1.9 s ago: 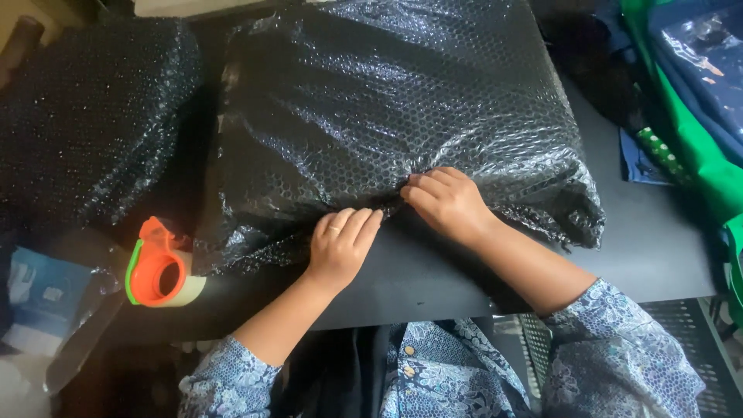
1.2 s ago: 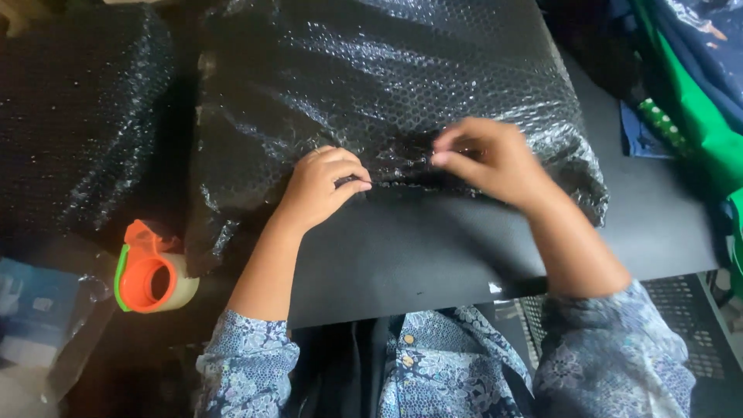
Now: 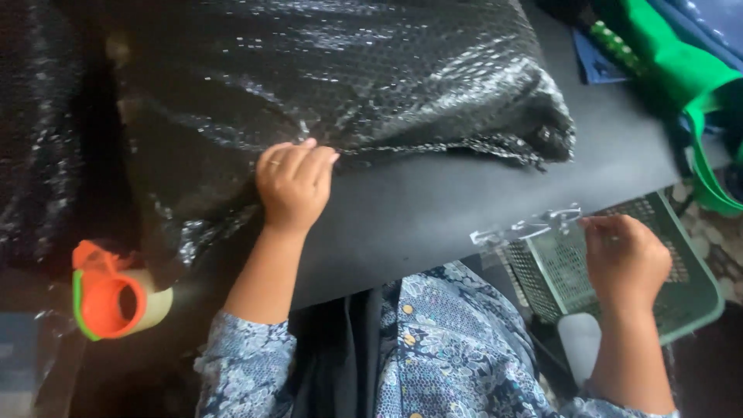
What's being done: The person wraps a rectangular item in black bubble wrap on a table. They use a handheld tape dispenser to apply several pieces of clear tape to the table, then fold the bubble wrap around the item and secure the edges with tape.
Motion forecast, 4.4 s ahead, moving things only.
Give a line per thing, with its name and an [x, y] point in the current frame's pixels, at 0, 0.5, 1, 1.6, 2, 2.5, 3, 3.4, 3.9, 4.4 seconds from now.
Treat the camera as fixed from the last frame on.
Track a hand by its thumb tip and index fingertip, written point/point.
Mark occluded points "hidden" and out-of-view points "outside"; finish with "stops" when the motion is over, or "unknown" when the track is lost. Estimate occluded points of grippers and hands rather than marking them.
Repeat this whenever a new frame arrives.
black bubble-wrapped rectangular package: [331, 64] [333, 63] [331, 56] [329, 50] [330, 52] [330, 43] [330, 42] [343, 42] [349, 48] [366, 56]
strip of clear tape: [565, 218] [422, 245] [341, 141] [351, 132] [351, 137] [357, 149] [362, 148] [431, 142] stops
left hand: [333, 149]/[331, 154] [337, 153]/[332, 152] [334, 154]/[333, 154] [333, 153]/[334, 152] [336, 154]/[332, 151] [331, 156]/[332, 151] [363, 152]/[358, 139] [188, 164]/[133, 141] [181, 180]/[148, 183] [233, 237]/[209, 217]
right hand: [592, 222]/[592, 226] [418, 225]/[417, 223] [353, 140]/[356, 145] [361, 163]/[349, 153] [360, 158]/[343, 140] [420, 293]/[399, 308] [416, 348]/[398, 249] [423, 320]/[400, 236] [399, 287]/[384, 242] [336, 277]/[314, 247]

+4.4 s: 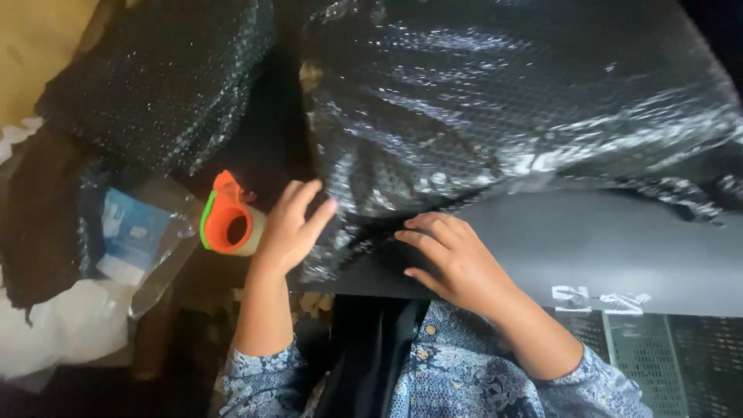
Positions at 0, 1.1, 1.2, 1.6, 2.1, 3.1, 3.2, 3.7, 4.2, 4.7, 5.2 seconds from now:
black bubble-wrapped rectangular package: [505, 87] [498, 108] [498, 110] [495, 108] [489, 108] [485, 120] [486, 120] [488, 117] [486, 116] [487, 111] [488, 105]
left hand: [335, 205]/[321, 183] [355, 267]/[353, 256] [363, 272]/[367, 247] [382, 259]/[378, 232] [355, 261]/[358, 255] [347, 301]/[332, 269] [338, 295]/[340, 271] [358, 255]/[368, 245] [380, 276]/[384, 231] [357, 227]/[370, 218] [365, 225]/[369, 224]
right hand: [407, 272]/[398, 237] [395, 269]/[394, 275] [392, 269]/[393, 274] [381, 265]/[387, 268] [403, 266]/[394, 257] [372, 304]/[374, 251] [381, 303]/[375, 248] [405, 288]/[388, 262] [388, 259]/[385, 254] [377, 214]/[374, 210] [385, 214]/[388, 207]

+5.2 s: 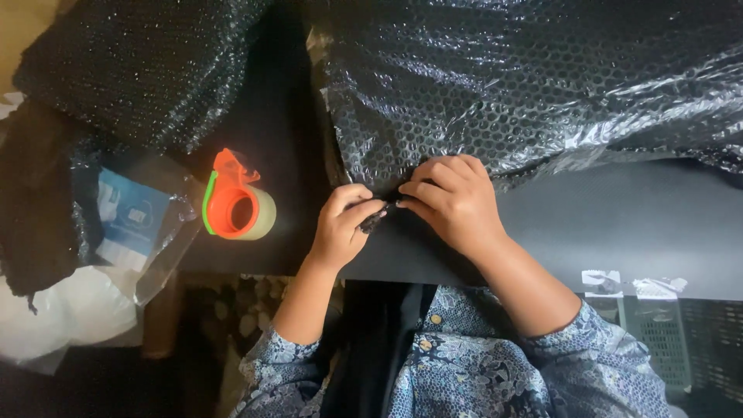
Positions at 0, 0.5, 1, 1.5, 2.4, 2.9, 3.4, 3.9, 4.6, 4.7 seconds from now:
black bubble-wrapped rectangular package: [520, 70] [524, 66] [530, 72] [511, 102] [486, 79] [485, 61] [499, 46] [529, 44] [499, 29] [505, 29]
strip of clear tape: [658, 288] [658, 288] [658, 288] [658, 288] [463, 295] [370, 187] [364, 193] [373, 193] hidden hidden
left hand: [380, 207]/[385, 206] [375, 198]/[369, 182] [368, 190]/[370, 182] [362, 190]/[317, 155] [359, 189]/[326, 150] [368, 191]/[330, 152] [368, 191]/[330, 151] [390, 208]/[328, 150] [332, 132]/[317, 106] [332, 129]/[325, 108]
right hand: [404, 195]/[408, 188] [401, 190]/[412, 175] [546, 167]/[552, 178] [684, 330]/[679, 326] [464, 329]/[466, 313] [371, 195]/[377, 177] [361, 197]/[358, 184] [384, 219]/[370, 188] [719, 212]/outside [706, 215]/[738, 188]

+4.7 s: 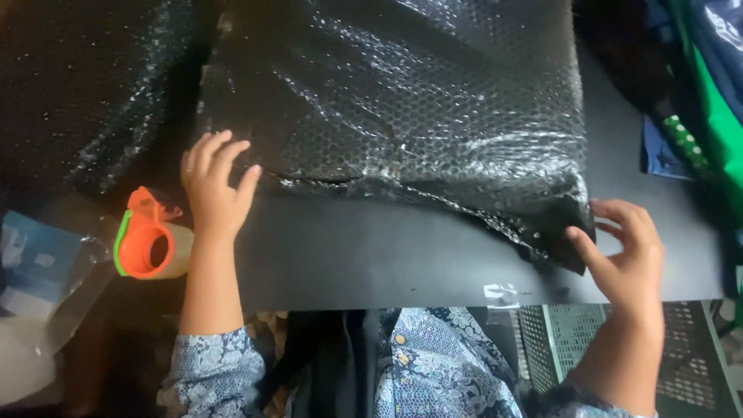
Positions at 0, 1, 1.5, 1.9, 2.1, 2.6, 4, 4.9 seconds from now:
black bubble-wrapped rectangular package: [397, 79] [430, 69] [421, 65] [431, 63] [437, 60] [454, 61] [455, 96] [458, 71]
strip of clear tape: [500, 296] [500, 296] [500, 296] [500, 296] [500, 296] [500, 296] [506, 291] [539, 198]
left hand: [254, 165]/[245, 146] [496, 222]/[491, 222] [507, 221]/[497, 222] [507, 203]/[504, 203] [509, 201]/[503, 201] [513, 214]/[517, 214] [507, 280]/[506, 284] [525, 203]/[532, 202]
right hand: [574, 230]/[593, 208] [547, 240]/[534, 225] [487, 257]/[489, 220] [523, 209]/[545, 208] [526, 205]/[569, 188] [526, 195]/[563, 187] stops

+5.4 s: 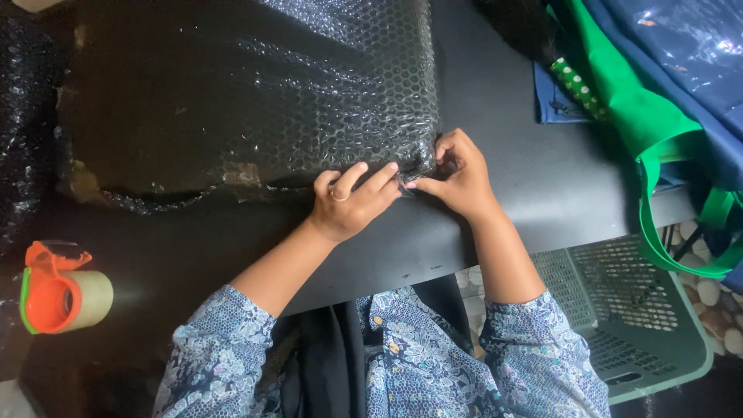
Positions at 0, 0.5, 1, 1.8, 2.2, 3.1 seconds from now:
black bubble-wrapped rectangular package: [253, 70] [233, 66] [227, 52] [197, 107] [229, 116] [170, 90]
strip of clear tape: [401, 183] [402, 180] [390, 171] [381, 169] stops
left hand: [392, 185]/[394, 180] [395, 184]/[399, 176] [391, 198]/[392, 174] [369, 222]/[369, 197] [217, 275]/[204, 255] [72, 213]/[57, 181]
right hand: [407, 181]/[441, 159] [398, 204]/[404, 192] [402, 190]/[401, 166] [408, 190]/[408, 159] [423, 160]/[419, 134] [548, 111]/[594, 92]

